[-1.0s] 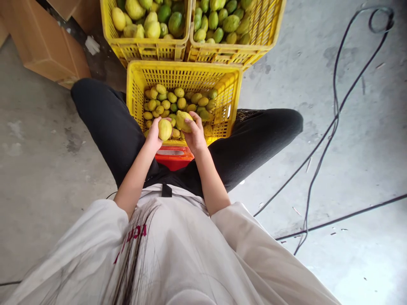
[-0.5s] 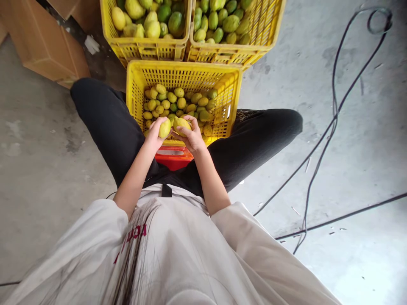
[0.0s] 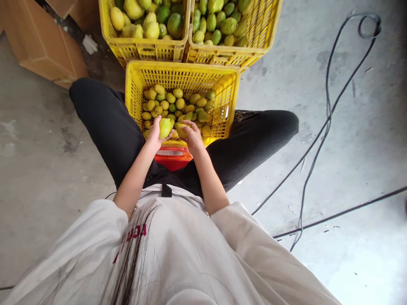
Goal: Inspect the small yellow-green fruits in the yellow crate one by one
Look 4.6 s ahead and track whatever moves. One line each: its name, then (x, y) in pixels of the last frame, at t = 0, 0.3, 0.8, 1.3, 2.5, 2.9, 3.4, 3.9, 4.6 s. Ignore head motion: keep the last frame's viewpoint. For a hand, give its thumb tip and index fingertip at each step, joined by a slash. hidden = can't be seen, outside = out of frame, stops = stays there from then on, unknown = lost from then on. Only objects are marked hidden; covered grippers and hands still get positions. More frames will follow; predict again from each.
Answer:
small yellow-green fruit: (165, 128) (166, 129) (161, 129) (183, 103) hidden hidden hidden hidden hidden
oblong yellow fruit: (182, 130) (183, 136) outside outside hidden hidden hidden hidden hidden
left hand: (162, 110)/(167, 120) (169, 115)/(166, 121) (158, 118)/(161, 121) (176, 84)/(182, 90) (172, 151)/(170, 146) (173, 153)/(171, 147) (173, 154)/(172, 149) stops
right hand: (181, 126)/(184, 122) (182, 130)/(186, 129) (175, 37)/(163, 55) (173, 134)/(171, 133) unknown

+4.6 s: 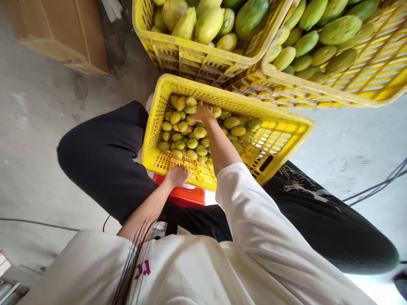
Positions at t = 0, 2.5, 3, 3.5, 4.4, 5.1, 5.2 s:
plump wrinkled yellow-green fruit: hidden hidden (212, 139) (230, 158) (220, 127) (234, 120) (240, 124)
slender yellow-green fruit: hidden hidden (212, 118) (252, 142) (248, 139) (258, 125) (266, 124)
left hand: (188, 182)/(185, 174) (185, 179)/(184, 169) (195, 170)/(194, 156) (243, 178)/(241, 150) (233, 107)/(230, 118) (233, 109)/(249, 110) (244, 115)/(253, 116)

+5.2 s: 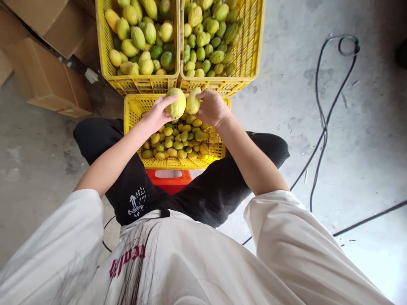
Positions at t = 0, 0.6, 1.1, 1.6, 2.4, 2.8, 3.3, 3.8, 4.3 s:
slender yellow-green fruit: (193, 102) (196, 101) (201, 106) (197, 106) (194, 103) (195, 110) (200, 113) (201, 112) (196, 109)
left hand: (174, 96)/(179, 96) (166, 94)/(175, 97) (168, 89)/(175, 94) (164, 91)/(176, 92) (164, 93)/(176, 90) (174, 98)/(176, 97) (163, 95)/(173, 93) (170, 92)/(176, 97) (169, 97)/(177, 95)
right hand: (195, 91)/(189, 93) (198, 86)/(191, 89) (191, 89)/(195, 93) (189, 90)/(195, 94) (193, 86)/(195, 94) (192, 89)/(195, 98) (192, 89)/(197, 98) (189, 95)/(196, 95) (191, 87)/(195, 95)

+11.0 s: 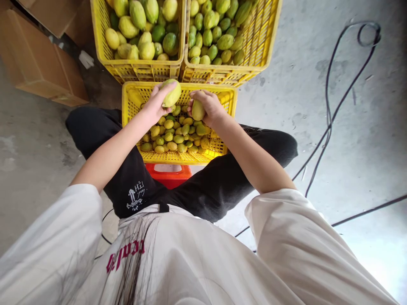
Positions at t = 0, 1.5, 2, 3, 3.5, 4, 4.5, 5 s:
plump wrinkled yellow-green fruit: (170, 93) (173, 106) (178, 101) (170, 93) (169, 96) (176, 91) (171, 97) (170, 93)
slender yellow-green fruit: (198, 108) (197, 107) (200, 102) (197, 96) (197, 101) (199, 98) (199, 102) (194, 96)
left hand: (176, 81)/(172, 84) (174, 86)/(176, 93) (175, 90)/(183, 94) (165, 83)/(172, 83) (172, 83)/(172, 82) (172, 83)/(173, 80) (173, 90)/(174, 83) (164, 84)/(172, 79)
right hand: (183, 87)/(194, 94) (190, 80)/(189, 96) (188, 86)/(195, 91) (194, 78)/(195, 90) (190, 76)/(190, 93) (195, 85)/(199, 88) (189, 90)/(191, 92) (194, 82)/(195, 86)

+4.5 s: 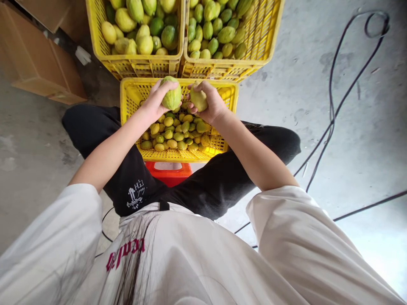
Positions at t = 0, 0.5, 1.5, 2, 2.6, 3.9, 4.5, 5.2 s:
slender yellow-green fruit: (198, 98) (194, 92) (194, 92) (197, 103) (194, 96) (195, 107) (190, 100) (189, 96)
left hand: (172, 86)/(172, 79) (163, 80)/(171, 74) (167, 75)/(168, 74) (173, 83)/(175, 86) (173, 75)/(174, 79) (178, 85)/(177, 88) (170, 84)/(172, 83) (165, 82)/(173, 83)
right hand: (189, 86)/(191, 88) (194, 77)/(194, 82) (187, 80)/(195, 83) (181, 95)/(188, 94) (188, 81)/(193, 86) (180, 92)/(188, 93) (184, 84)/(186, 89) (185, 72)/(183, 89)

